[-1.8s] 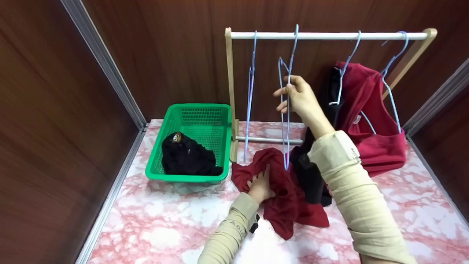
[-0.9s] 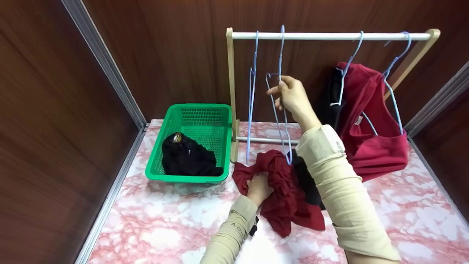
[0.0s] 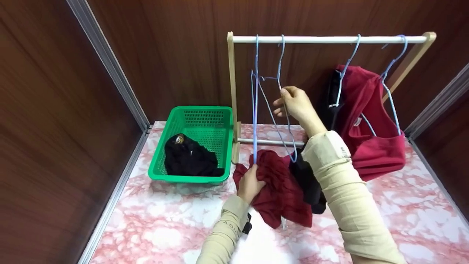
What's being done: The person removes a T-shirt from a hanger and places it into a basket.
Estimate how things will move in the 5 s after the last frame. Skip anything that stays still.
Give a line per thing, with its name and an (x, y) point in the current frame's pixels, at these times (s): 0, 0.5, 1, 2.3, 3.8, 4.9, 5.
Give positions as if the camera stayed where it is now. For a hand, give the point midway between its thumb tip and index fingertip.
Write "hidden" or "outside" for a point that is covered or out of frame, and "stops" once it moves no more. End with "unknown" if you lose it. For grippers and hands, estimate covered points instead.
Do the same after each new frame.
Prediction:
dark red T-shirt: (275, 186) (268, 174) (253, 156) (193, 144) (199, 147) stops
black T-shirt with white tag: (305, 175) (305, 175) (305, 175) (312, 158) (314, 157) (309, 154) (308, 154)
left hand: (265, 173) (256, 161) (241, 149) (185, 145) (164, 155) (157, 162) (158, 162)
right hand: (285, 88) (296, 93) (333, 79) (340, 93) stops

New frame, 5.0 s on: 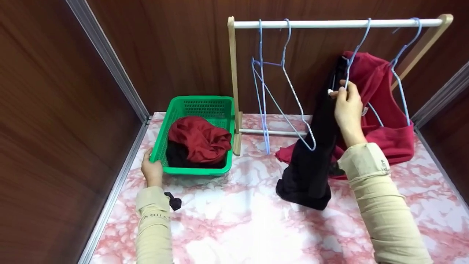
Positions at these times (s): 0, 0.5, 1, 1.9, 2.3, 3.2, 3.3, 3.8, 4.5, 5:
black T-shirt with white tag: (316, 148) (315, 148) (314, 147) (317, 145) (315, 143) (314, 144) (315, 144) (314, 148) (312, 154) (311, 158)
blue wire hanger: (347, 81) (347, 81) (347, 80) (349, 78) (346, 75) (342, 91) (341, 94) (339, 107) (336, 119) (335, 129)
right hand: (345, 82) (345, 82) (344, 82) (346, 78) (344, 77) (341, 97) (341, 100) (340, 113) (343, 124) (342, 133)

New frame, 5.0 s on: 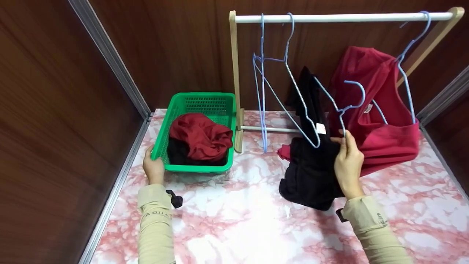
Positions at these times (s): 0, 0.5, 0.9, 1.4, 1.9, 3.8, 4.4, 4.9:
black T-shirt with white tag: (314, 156) (312, 159) (311, 161) (311, 165) (310, 169) stops
blue wire hanger: (339, 126) (334, 138) (333, 142) (326, 146) (312, 151) (313, 156) (318, 153) (320, 152)
left hand: (160, 150) (159, 148) (165, 138) (219, 128) (271, 134) (321, 233) (258, 133) (248, 131)
right hand: (345, 131) (343, 142) (343, 146) (339, 151) (328, 156) (330, 158) (335, 153) (339, 151)

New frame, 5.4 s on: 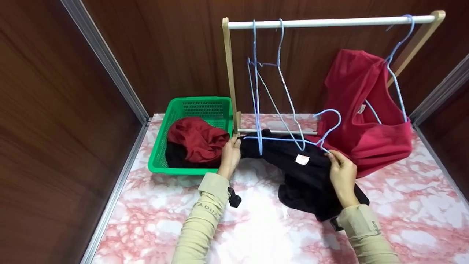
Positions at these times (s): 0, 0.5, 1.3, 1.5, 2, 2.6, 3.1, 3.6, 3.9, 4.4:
black T-shirt with white tag: (307, 172) (306, 173) (304, 172) (304, 173) (303, 173) (299, 175) (295, 181) stops
blue wire hanger: (315, 152) (320, 148) (321, 146) (321, 146) (323, 143) (313, 138) (310, 136) (312, 135) (312, 135) (309, 133)
left hand: (244, 136) (246, 140) (249, 143) (250, 141) (259, 142) (277, 142) (302, 166) (299, 160) (300, 166) (295, 166)
right hand: (333, 150) (336, 147) (336, 147) (335, 148) (336, 147) (324, 145) (315, 146) (314, 145) stops

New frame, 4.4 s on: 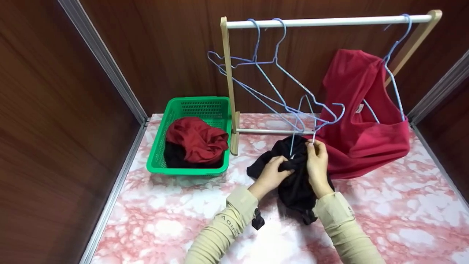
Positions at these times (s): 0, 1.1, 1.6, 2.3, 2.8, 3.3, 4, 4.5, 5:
black T-shirt with white tag: (295, 179) (294, 179) (295, 179) (296, 177) (296, 176) (293, 172) (280, 165) (251, 138) (214, 118)
blue wire hanger: (308, 132) (315, 134) (323, 130) (330, 114) (333, 114) (322, 115) (323, 112) (332, 98) (339, 78)
left hand: (294, 165) (288, 169) (286, 169) (287, 175) (297, 176) (303, 186) (276, 166) (244, 141) (205, 122)
right hand: (312, 141) (317, 142) (324, 131) (339, 114) (339, 107) (332, 109) (338, 108) (348, 93) (359, 75)

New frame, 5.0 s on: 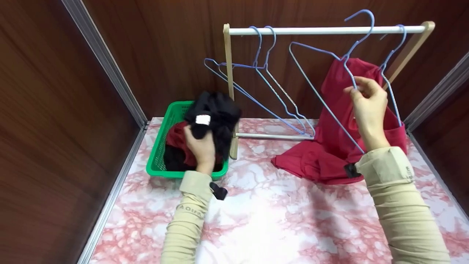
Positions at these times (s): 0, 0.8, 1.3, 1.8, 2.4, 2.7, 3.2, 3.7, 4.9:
blue wire hanger: (337, 84) (340, 78) (328, 85) (323, 90) stops
left hand: (206, 125) (199, 118) (178, 134) (162, 149) stops
right hand: (356, 82) (355, 72) (344, 78) (338, 83) (334, 89) (333, 91) (362, 78) (394, 84) (391, 88)

